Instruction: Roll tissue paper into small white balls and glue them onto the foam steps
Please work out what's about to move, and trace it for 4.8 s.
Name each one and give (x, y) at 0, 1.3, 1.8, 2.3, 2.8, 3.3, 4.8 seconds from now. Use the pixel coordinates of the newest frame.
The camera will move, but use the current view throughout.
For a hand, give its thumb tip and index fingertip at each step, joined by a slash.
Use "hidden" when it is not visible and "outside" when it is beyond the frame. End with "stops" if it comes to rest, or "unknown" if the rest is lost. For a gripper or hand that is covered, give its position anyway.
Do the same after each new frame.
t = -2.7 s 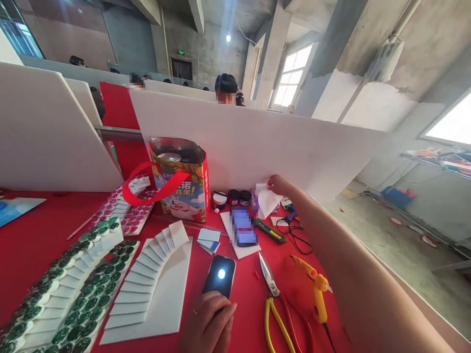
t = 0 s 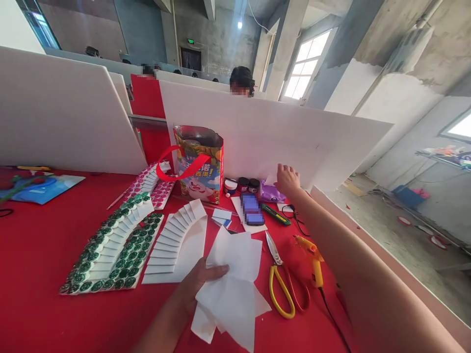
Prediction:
single white tissue sheet: (206, 320) (219, 311) (203, 250) (186, 264) (199, 274) (230, 289) (234, 286)
stack of white tissues: (234, 282) (267, 328) (300, 318) (257, 340) (220, 333) stops
left hand: (232, 267)/(233, 262) (242, 276)/(238, 254) (190, 233)/(202, 224) (173, 232)/(205, 230) (198, 244)/(212, 244) (216, 254)/(232, 256) (222, 252)/(225, 250)
right hand: (268, 180)/(270, 174) (248, 248)/(257, 223) (274, 252)/(271, 234) (244, 283)/(244, 265) (252, 252)/(255, 251) (251, 251)/(253, 251) (246, 268)/(240, 268)

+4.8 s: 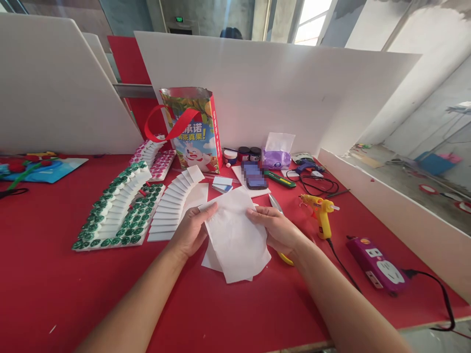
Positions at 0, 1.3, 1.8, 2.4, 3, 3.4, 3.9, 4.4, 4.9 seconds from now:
single white tissue sheet: (235, 233) (241, 214) (245, 229) (243, 239) (245, 238) (246, 240) (247, 240) (238, 241) (234, 235)
left hand: (221, 203)/(226, 205) (213, 216)/(222, 196) (210, 197)/(227, 199) (223, 204)/(220, 210) (219, 204)/(220, 202) (218, 207)/(219, 205) (226, 207)/(224, 212) (239, 219)/(232, 214) (233, 214)/(222, 225)
right hand: (246, 211)/(242, 217) (243, 230)/(244, 187) (247, 214)/(245, 220) (241, 220)/(240, 219) (245, 216)/(238, 210) (248, 214)/(240, 213) (244, 213)/(243, 219) (236, 219)/(240, 230) (234, 244)/(237, 247)

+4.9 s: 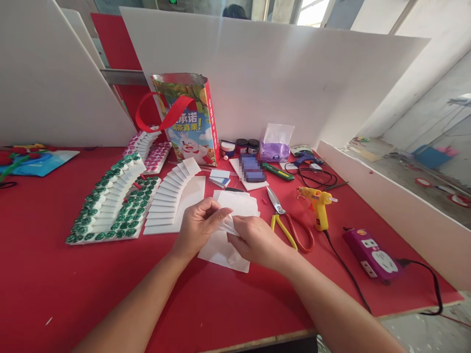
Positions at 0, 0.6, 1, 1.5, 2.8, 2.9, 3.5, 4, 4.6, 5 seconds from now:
single white tissue sheet: (231, 227) (231, 218) (235, 220) (252, 224) (273, 258) (274, 259) (267, 255) (273, 257) (263, 248) (265, 249)
left hand: (230, 207)/(219, 218) (243, 223)/(239, 216) (232, 210)/(222, 213) (222, 202)/(222, 208) (236, 215)/(234, 211) (237, 221)/(234, 216) (234, 217)/(225, 215) (237, 218)/(231, 220) (237, 206)/(234, 217) (239, 214)/(231, 215)
right hand: (231, 236)/(234, 239) (238, 227)/(241, 236) (248, 227)/(246, 229) (286, 252)/(281, 253) (230, 215)/(237, 229) (229, 220)/(237, 233) (228, 226)/(236, 230) (232, 218)/(238, 229) (239, 217)/(246, 226) (237, 217)/(246, 226)

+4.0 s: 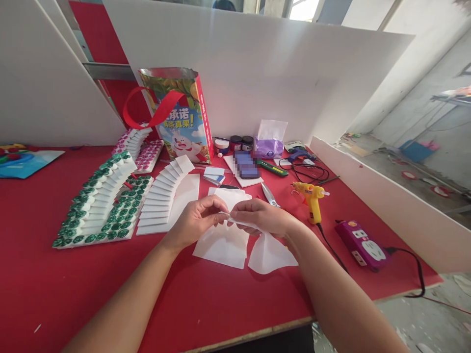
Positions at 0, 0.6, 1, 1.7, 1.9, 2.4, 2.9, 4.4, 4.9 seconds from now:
single white tissue sheet: (268, 251) (258, 242) (261, 243) (251, 236) (232, 203) (229, 211) (246, 238) (241, 235) (242, 233)
left hand: (232, 214)/(226, 216) (232, 202)/(229, 213) (234, 210)/(226, 211) (230, 211)/(231, 206) (224, 197)/(227, 206) (231, 211)/(227, 210) (225, 209)/(232, 210) (229, 202)/(227, 204) (227, 201)/(223, 203)
right hand: (227, 214)/(234, 225) (234, 213)/(241, 222) (232, 213)/(241, 222) (236, 209)/(238, 219) (236, 209)/(242, 220) (232, 214)/(239, 222) (234, 210)/(235, 219) (229, 203)/(234, 218) (225, 201)/(227, 212)

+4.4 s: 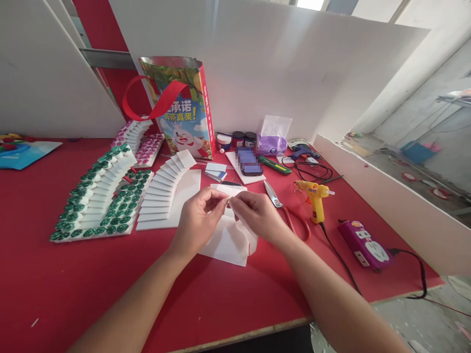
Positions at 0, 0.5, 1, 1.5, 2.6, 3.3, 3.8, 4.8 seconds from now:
single white tissue sheet: (244, 233) (244, 231) (241, 232) (241, 231) (249, 232) (255, 235) (247, 234) (249, 230)
left hand: (232, 199)/(229, 201) (229, 198)/(226, 199) (231, 199)/(230, 199) (229, 201)/(232, 206) (231, 206)/(238, 207) (232, 204)/(236, 205) (229, 198)/(231, 198) (231, 203)/(241, 199)
right hand: (232, 200)/(236, 215) (228, 198)/(229, 210) (229, 198)/(234, 206) (234, 202)/(238, 206) (239, 205)/(240, 209) (232, 199)/(237, 204) (233, 191)/(234, 203) (235, 204)/(238, 207)

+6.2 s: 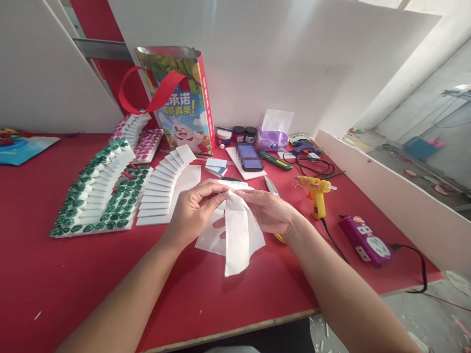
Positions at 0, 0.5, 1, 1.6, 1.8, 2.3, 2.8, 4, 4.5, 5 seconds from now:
single white tissue sheet: (238, 229) (251, 218) (255, 227) (252, 233) (254, 231) (255, 235) (253, 219) (255, 227) (256, 221) (250, 230)
left hand: (230, 194)/(234, 195) (228, 192)/(231, 190) (230, 193)/(231, 192) (230, 195)/(238, 190) (232, 196)/(241, 189) (233, 195)/(237, 191) (231, 192)/(233, 190) (231, 195)/(239, 192) (228, 192)/(234, 188) (230, 195)/(239, 186)
right hand: (234, 194)/(223, 198) (234, 198)/(234, 198) (226, 195)/(229, 205) (232, 193)/(235, 208) (235, 192)/(237, 205) (233, 195)/(232, 205) (238, 182)/(225, 190) (235, 191)/(237, 201) (232, 189)/(227, 195) (233, 192)/(233, 202)

